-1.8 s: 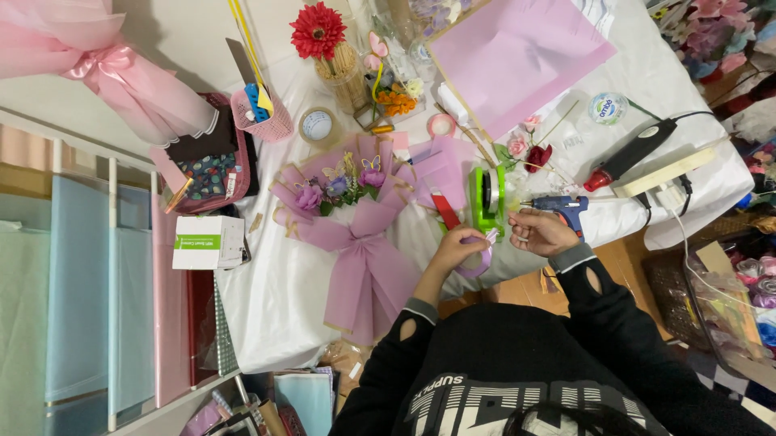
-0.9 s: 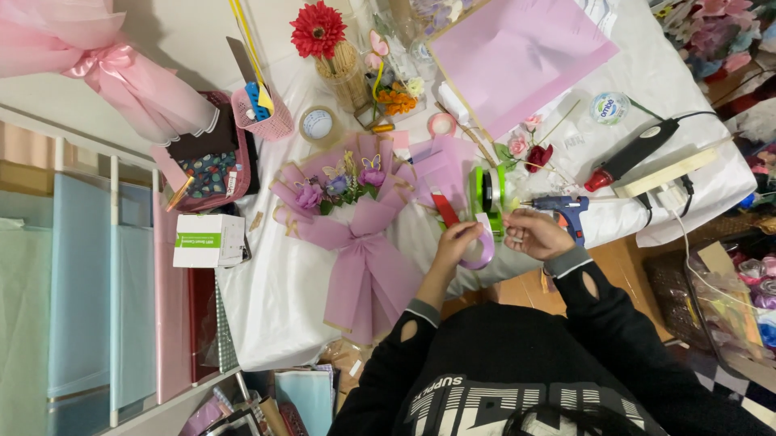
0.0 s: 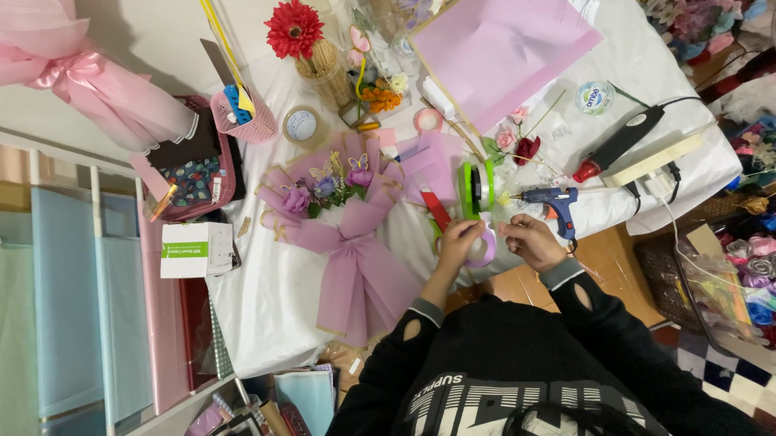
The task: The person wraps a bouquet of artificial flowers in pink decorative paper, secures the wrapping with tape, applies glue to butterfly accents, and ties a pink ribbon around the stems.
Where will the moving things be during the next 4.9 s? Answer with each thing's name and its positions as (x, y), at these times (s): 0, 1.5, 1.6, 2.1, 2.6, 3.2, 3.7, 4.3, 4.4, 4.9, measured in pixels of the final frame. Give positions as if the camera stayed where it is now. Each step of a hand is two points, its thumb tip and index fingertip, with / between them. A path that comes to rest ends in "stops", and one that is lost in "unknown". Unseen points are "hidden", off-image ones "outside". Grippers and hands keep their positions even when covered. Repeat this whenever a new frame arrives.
lilac ribbon roll: (480, 247) (477, 261) (477, 259) (476, 259) (474, 259) (467, 266) (439, 269) (440, 235) (436, 227) (431, 232)
clear plastic wrapper scrap: hidden (495, 234) (495, 235) (495, 230) (498, 229) (512, 206) (515, 217) (499, 242) (495, 241) (488, 235)
left hand: (485, 224)/(480, 221) (495, 242)/(491, 233) (495, 242)/(489, 233) (491, 238)/(484, 232) (487, 240)/(481, 233) (480, 246)/(473, 240) (444, 244)/(440, 239) (442, 211)/(428, 208) (445, 207)/(433, 202) (484, 221)/(478, 213)
right hand: (497, 226)/(512, 222) (494, 234)/(509, 229) (493, 234)/(509, 229) (496, 227)/(512, 227) (501, 223)/(516, 227) (516, 203)/(522, 208) (514, 219)/(519, 223) (495, 237)/(492, 233) (492, 235)/(488, 233) (488, 239)/(487, 238)

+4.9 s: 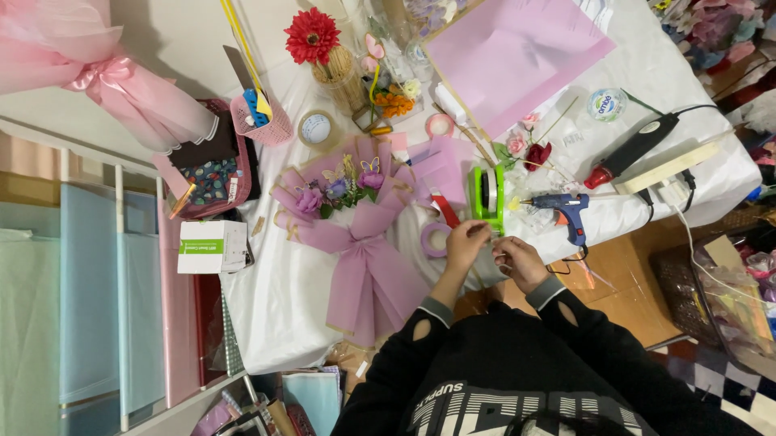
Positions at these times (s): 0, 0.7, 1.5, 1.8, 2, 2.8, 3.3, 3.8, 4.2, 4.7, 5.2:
clear plastic wrapper scrap: (495, 242) (494, 246) (492, 250) (488, 257) (490, 264) (544, 219) (525, 243) (514, 244) (526, 210) (520, 187) hidden
left hand: (491, 229)/(486, 221) (494, 235)/(489, 234) (489, 242)/(488, 240) (488, 248)/(482, 246) (494, 261)/(487, 260) (540, 212)/(533, 214) (530, 243)/(529, 240) (516, 243)/(505, 231) (516, 235)/(518, 221) (419, 234)/(417, 225) (424, 230)/(418, 226)
right hand: (495, 247)/(494, 245) (495, 235)/(495, 245) (496, 233)/(492, 253) (489, 247)/(487, 260) (492, 248)/(492, 264) (549, 232)/(544, 220) (535, 225)/(524, 242) (520, 238)/(516, 240) (534, 206)/(531, 198) (525, 185)/(528, 174) (528, 185)/(532, 181)

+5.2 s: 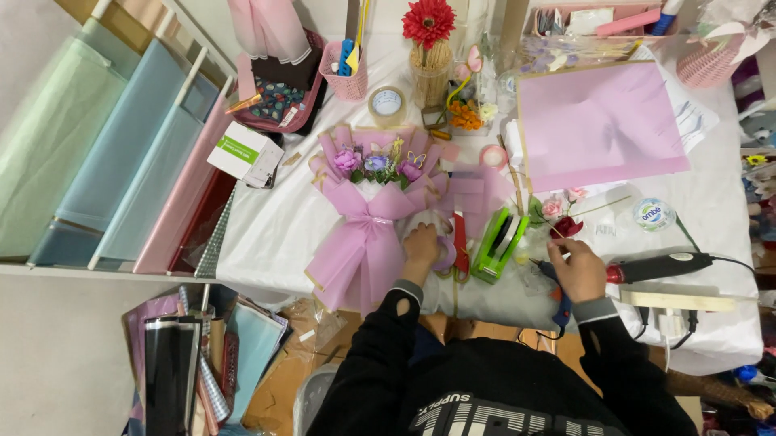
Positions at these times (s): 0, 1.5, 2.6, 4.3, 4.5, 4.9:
lilac ribbon roll: (441, 252) (405, 222) (493, 209) (451, 209) stops
left hand: (435, 238)/(431, 233) (318, 217)/(332, 210) (181, 200)/(183, 201) (342, 214)/(346, 215) (346, 216)/(346, 219) (350, 224)/(354, 223)
right hand: (549, 245)/(554, 244) (390, 229)/(411, 213) (506, 207)/(533, 198) unknown

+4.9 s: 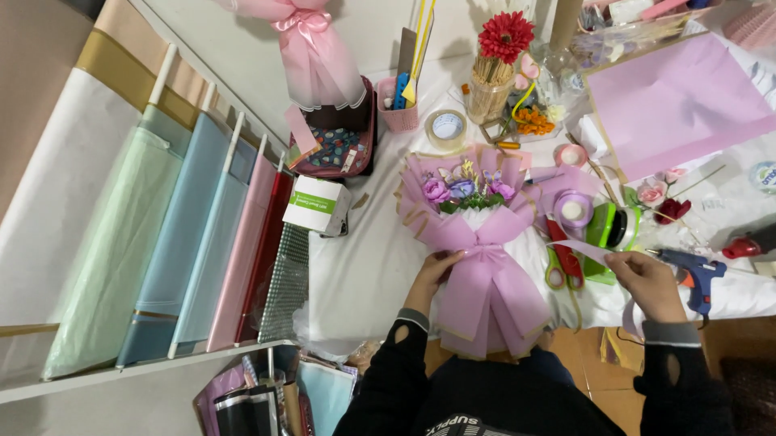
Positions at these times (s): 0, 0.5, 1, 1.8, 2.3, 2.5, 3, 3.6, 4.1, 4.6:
pink wrapped flower bouquet: (478, 245) (479, 231) (495, 231) (404, 210) (486, 198) (482, 200) (425, 243) (427, 249) (434, 235) (441, 243)
plain pink paper piece: hidden hidden hidden hidden hidden hidden (531, 202) (531, 202) (552, 187) (542, 229)
left hand: (465, 252)/(455, 250) (463, 264)/(454, 248) (466, 260)/(462, 245) (416, 248)/(379, 235) (476, 280)/(455, 252) (452, 281)/(410, 247) (443, 304)/(410, 278) (435, 284)/(411, 274) (440, 269)/(414, 267) (442, 269)/(421, 266)
right hand: (609, 257)/(606, 265) (511, 256)/(514, 251) (513, 237)/(517, 232) (457, 266)/(457, 241) (486, 249)/(483, 239) (495, 258)/(489, 255) (446, 283)/(449, 270) (501, 236)/(504, 219) (545, 200)/(548, 193) (563, 210)/(560, 200)

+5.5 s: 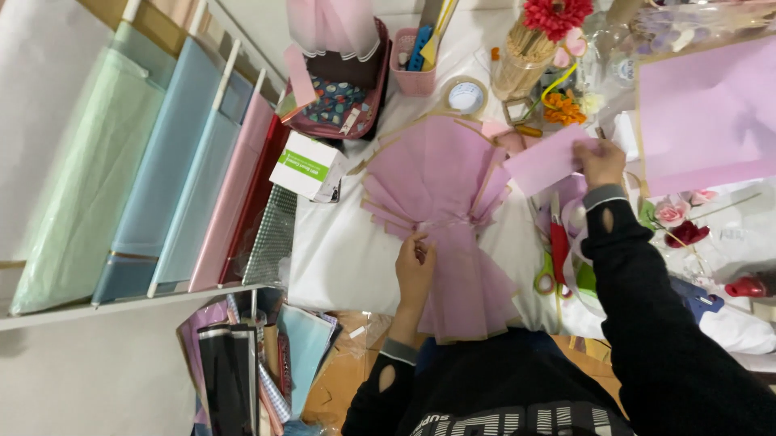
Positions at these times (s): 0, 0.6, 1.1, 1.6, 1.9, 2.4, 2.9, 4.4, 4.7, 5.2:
plain pink paper piece: (546, 160) (564, 147) stops
gold-edged pink paper strip: hidden (551, 197) (576, 200) (465, 229) (442, 216) (433, 211) (433, 212) (439, 223) stops
left hand: (433, 244)/(426, 236) (456, 241)/(454, 235) (432, 236)/(427, 218) (442, 249)/(434, 233) (425, 240)/(420, 232) (421, 234)/(406, 220) (442, 245)/(446, 228) (442, 264)/(459, 251) (442, 265)/(460, 252) (457, 271)/(456, 250)
right hand: (567, 145)/(580, 142) (539, 215)/(545, 217) (589, 184)/(590, 183) (432, 185)/(432, 181) (433, 165)/(429, 156) (435, 264)/(436, 234) (473, 256)/(483, 243) (627, 285)/(646, 287) (619, 283)/(627, 293) (605, 279)/(610, 281)

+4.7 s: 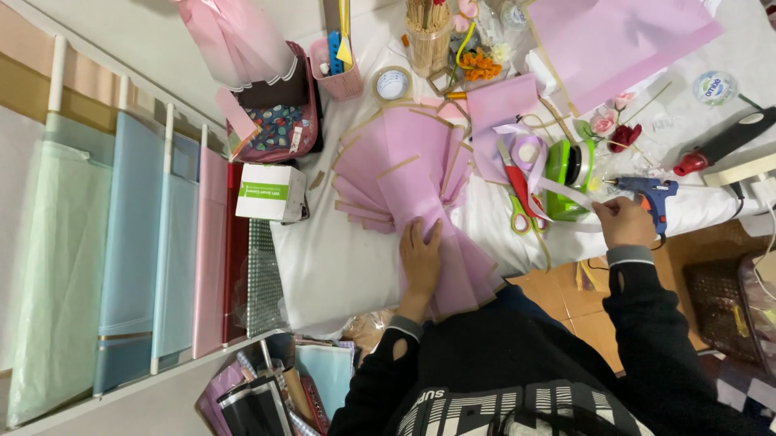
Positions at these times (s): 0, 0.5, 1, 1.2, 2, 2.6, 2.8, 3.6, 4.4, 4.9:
strip of clear tape: hidden hidden hidden hidden (570, 219) (490, 221) (458, 207) (438, 206) (437, 210) (434, 210)
left hand: (427, 239)/(439, 221) (442, 239)/(435, 220) (452, 245)/(436, 221) stops
right hand: (591, 202)/(602, 209) (577, 202)/(582, 202) (576, 192)/(578, 202) (582, 187)/(581, 198) (565, 220)/(564, 224) (493, 217)/(494, 217) (463, 205)/(463, 204) (438, 206)/(444, 202) (441, 206)/(454, 201) (442, 206)/(450, 206)

